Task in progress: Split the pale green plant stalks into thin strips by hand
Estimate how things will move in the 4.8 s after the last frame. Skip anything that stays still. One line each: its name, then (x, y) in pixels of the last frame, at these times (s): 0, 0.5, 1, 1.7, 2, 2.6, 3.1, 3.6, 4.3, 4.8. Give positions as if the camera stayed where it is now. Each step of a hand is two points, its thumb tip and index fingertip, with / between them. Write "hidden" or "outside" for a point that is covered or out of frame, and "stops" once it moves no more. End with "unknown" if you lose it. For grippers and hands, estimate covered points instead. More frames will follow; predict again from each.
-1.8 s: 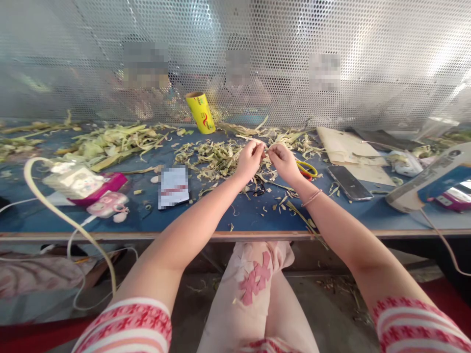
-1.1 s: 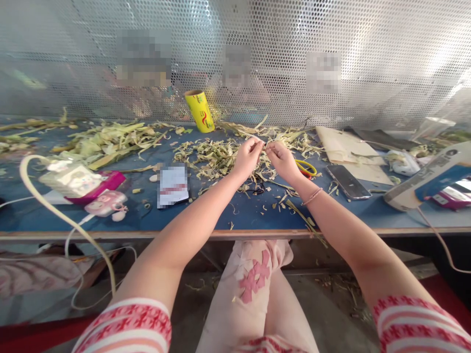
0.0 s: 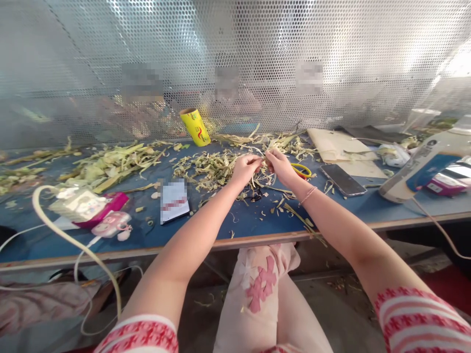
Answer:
left hand: (263, 159)/(263, 163) (268, 164)/(272, 158) (269, 159)/(264, 163) (254, 152)/(256, 153) (256, 158)/(262, 156) (255, 153)/(254, 159) (252, 153)/(249, 161) (262, 165)/(260, 168) (264, 156)/(259, 166) (266, 157)/(259, 166)
right hand: (263, 152)/(268, 159) (265, 152)/(267, 156) (261, 156)/(263, 155) (264, 160)/(259, 159) (264, 155)/(261, 157) (262, 154)/(264, 154) (267, 156)/(267, 156) (265, 155)/(268, 149) (271, 145)/(275, 146) (267, 147)/(268, 155)

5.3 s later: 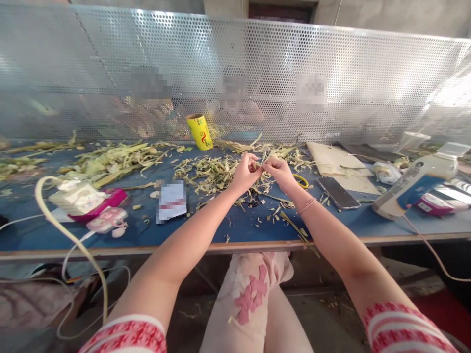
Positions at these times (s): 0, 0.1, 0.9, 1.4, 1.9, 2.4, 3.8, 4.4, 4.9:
left hand: (268, 168)/(257, 161) (268, 168)/(257, 161) (264, 167)/(266, 164) (262, 162)/(262, 164) (264, 163)/(259, 166) (266, 165)/(261, 166) (255, 158)/(253, 163) (262, 157)/(262, 168) (260, 157)/(261, 163)
right hand: (262, 165)/(269, 172) (263, 165)/(270, 172) (266, 165)/(273, 172) (266, 164)/(274, 170) (264, 164)/(272, 170) (266, 167)/(274, 171) (270, 156)/(272, 160) (270, 156)/(272, 160) (272, 157)/(269, 156)

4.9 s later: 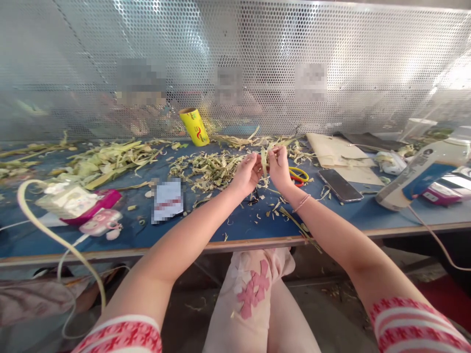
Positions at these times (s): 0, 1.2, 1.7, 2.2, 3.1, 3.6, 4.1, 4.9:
pale green plant stalk strip: (263, 160) (249, 153) (252, 152) (251, 153) (254, 154) (253, 155) (255, 154) (258, 153)
right hand: (269, 150)/(267, 150) (258, 156)/(261, 160) (272, 147)/(275, 153) (266, 146)/(265, 157) (258, 154)/(266, 164) (259, 155)/(264, 164) (269, 145)/(270, 155) (277, 141)/(276, 152)

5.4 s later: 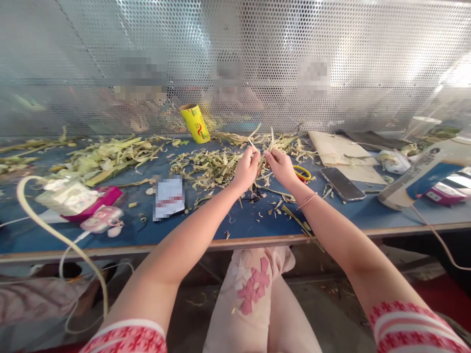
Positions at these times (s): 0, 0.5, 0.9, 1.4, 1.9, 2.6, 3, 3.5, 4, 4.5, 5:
pale green plant stalk strip: (263, 152) (265, 156) (265, 157) (264, 156) (260, 156) (253, 157) (260, 153) (262, 155) (262, 153) stops
left hand: (263, 150)/(259, 157) (265, 162)/(262, 161) (263, 160)/(262, 162) (266, 160)/(263, 161) (259, 147)/(256, 161) (251, 146)/(251, 158) (258, 148)/(255, 160) (262, 157)/(260, 161) (261, 151)/(259, 158) (257, 148)/(255, 157) (258, 148)/(254, 156)
right hand: (263, 150)/(270, 163) (268, 150)/(274, 159) (267, 151)/(273, 161) (267, 149)/(274, 159) (259, 154)/(267, 163) (257, 157)/(262, 163) (260, 151)/(266, 161) (264, 148)/(269, 159) (263, 149)/(267, 158) (261, 158)/(264, 162) (259, 158)/(260, 162)

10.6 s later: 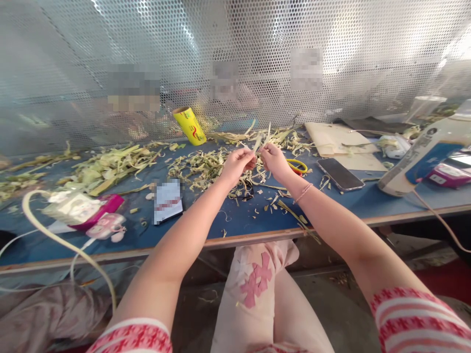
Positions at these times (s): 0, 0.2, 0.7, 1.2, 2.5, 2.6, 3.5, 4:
left hand: (258, 151)/(253, 157) (256, 152)/(251, 159) (244, 149)/(240, 157) (253, 153)/(255, 154) (260, 160)/(257, 163) (260, 159)/(257, 163) (256, 150)/(256, 160) (260, 153)/(260, 165)
right hand: (258, 149)/(262, 153) (254, 152)/(258, 155) (253, 156)/(253, 156) (258, 146)/(256, 147) (253, 149)/(260, 141) (252, 149)/(258, 146) (255, 146)/(259, 153) (257, 143)/(251, 147)

